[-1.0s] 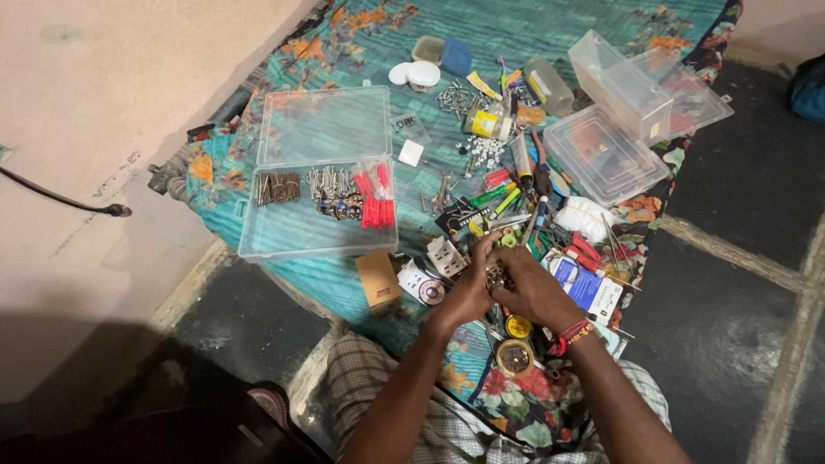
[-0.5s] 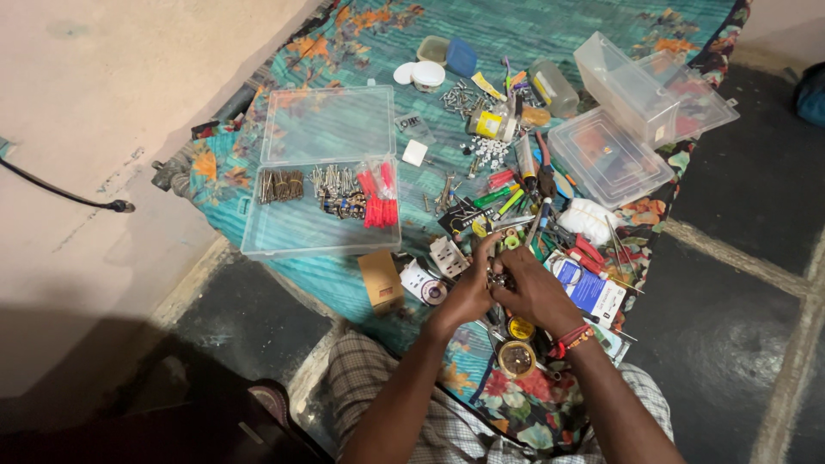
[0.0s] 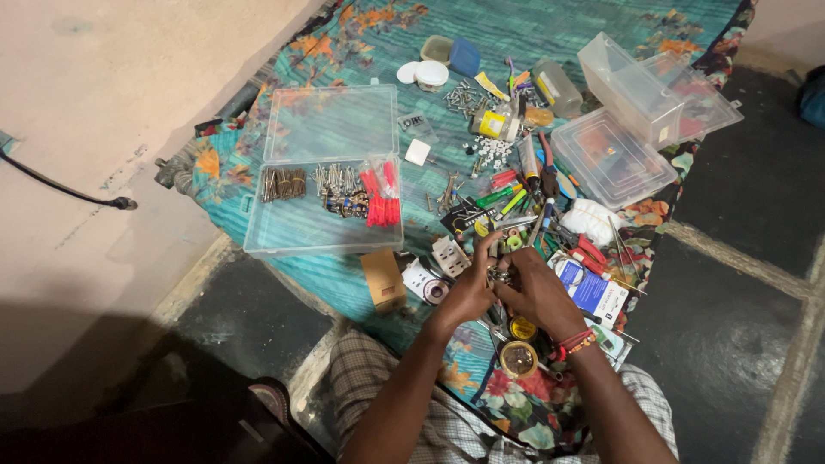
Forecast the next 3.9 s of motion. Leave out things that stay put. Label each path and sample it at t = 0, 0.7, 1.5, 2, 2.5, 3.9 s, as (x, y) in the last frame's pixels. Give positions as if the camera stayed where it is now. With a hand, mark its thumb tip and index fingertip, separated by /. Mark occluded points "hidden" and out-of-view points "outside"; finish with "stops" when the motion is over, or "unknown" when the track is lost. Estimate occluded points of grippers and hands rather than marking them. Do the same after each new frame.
left hand: (499, 287)/(499, 230) (501, 289)/(501, 235) (504, 283)/(500, 230) (513, 285)/(501, 231) (513, 290)/(503, 231) (522, 296)/(507, 233)
right hand: (498, 286)/(508, 265) (498, 291)/(502, 263) (502, 282)/(499, 257) (530, 269)/(525, 257) (504, 270)/(497, 262) (506, 267)/(507, 260)

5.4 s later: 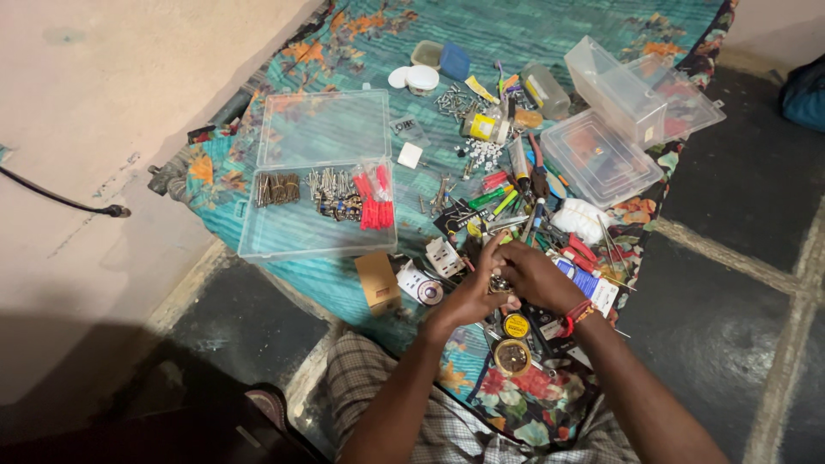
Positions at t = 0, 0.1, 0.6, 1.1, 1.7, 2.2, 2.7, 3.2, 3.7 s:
right hand: (498, 273)/(495, 261) (502, 274)/(495, 260) (498, 270)/(503, 260) (496, 270)/(500, 263) (499, 271)/(505, 264) (500, 272)/(506, 266) (498, 271)/(495, 262) (503, 264)/(498, 259) (523, 267)/(518, 258)

